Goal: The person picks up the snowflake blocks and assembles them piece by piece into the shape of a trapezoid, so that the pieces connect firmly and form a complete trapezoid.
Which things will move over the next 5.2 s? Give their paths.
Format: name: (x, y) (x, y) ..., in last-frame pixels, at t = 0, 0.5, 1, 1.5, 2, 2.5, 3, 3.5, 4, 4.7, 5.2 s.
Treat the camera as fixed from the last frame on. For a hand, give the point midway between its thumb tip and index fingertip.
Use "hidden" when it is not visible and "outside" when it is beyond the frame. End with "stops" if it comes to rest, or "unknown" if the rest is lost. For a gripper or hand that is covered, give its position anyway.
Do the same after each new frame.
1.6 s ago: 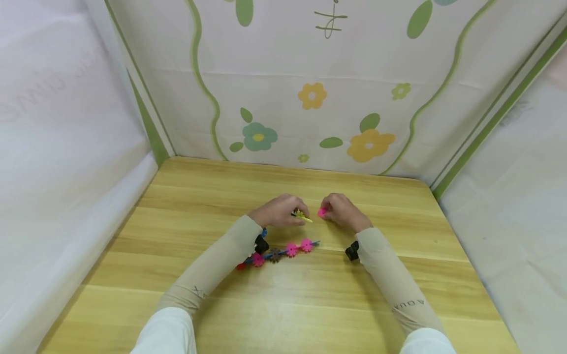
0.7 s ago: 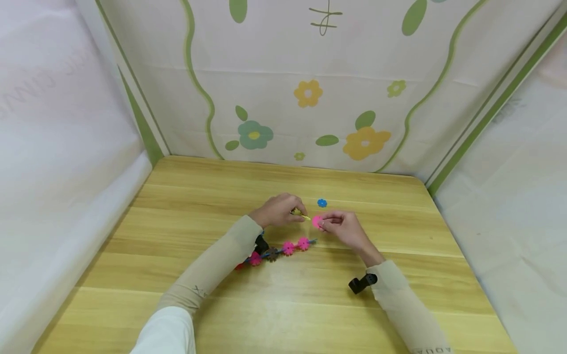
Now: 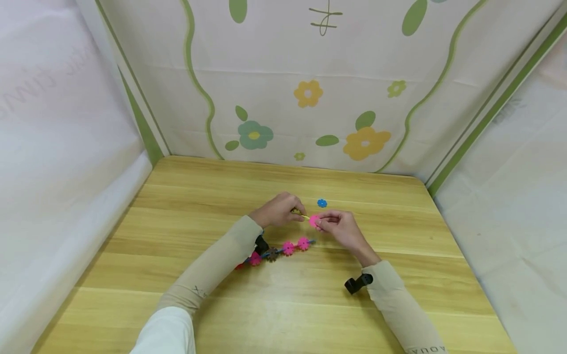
blue snowflake block: (322, 203) (322, 203) (322, 203) (322, 203) (322, 203) (323, 204) (324, 213) (323, 223) stops
right hand: (317, 221) (316, 220) (315, 219) (321, 213) (328, 202) (324, 205) (326, 214) (324, 225) (324, 229) stops

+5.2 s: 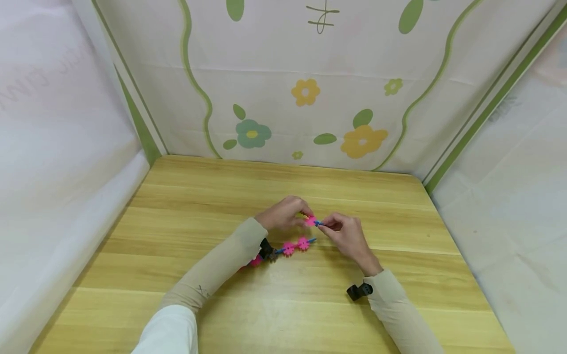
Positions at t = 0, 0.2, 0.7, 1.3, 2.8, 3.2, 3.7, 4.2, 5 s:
multicolored chain of snowflake blocks: (275, 245) (275, 244) (278, 244) (278, 232) (270, 227) stops
left hand: (311, 225) (312, 227) (312, 221) (314, 249) (307, 240) stops

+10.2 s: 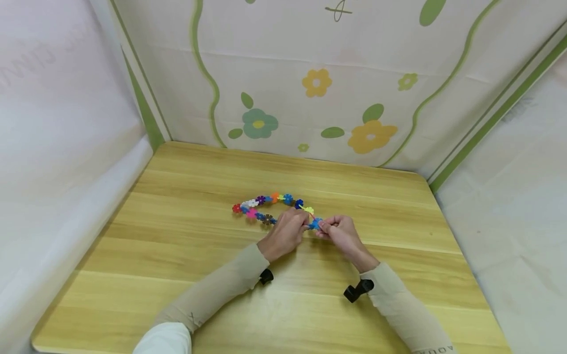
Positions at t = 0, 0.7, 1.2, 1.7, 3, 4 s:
pink snowflake block: (313, 217) hidden hidden hidden hidden (331, 213)
blue snowflake block: (317, 223) (315, 225) (316, 224) (319, 223) (318, 219) (338, 217)
multicolored chain of snowflake blocks: (276, 210) (274, 214) (276, 214) (276, 214) (277, 213) (297, 221)
left hand: (308, 229) (304, 229) (314, 229) (312, 231) (314, 226) (268, 219)
right hand: (321, 225) (320, 227) (320, 226) (322, 224) (322, 222) (341, 221)

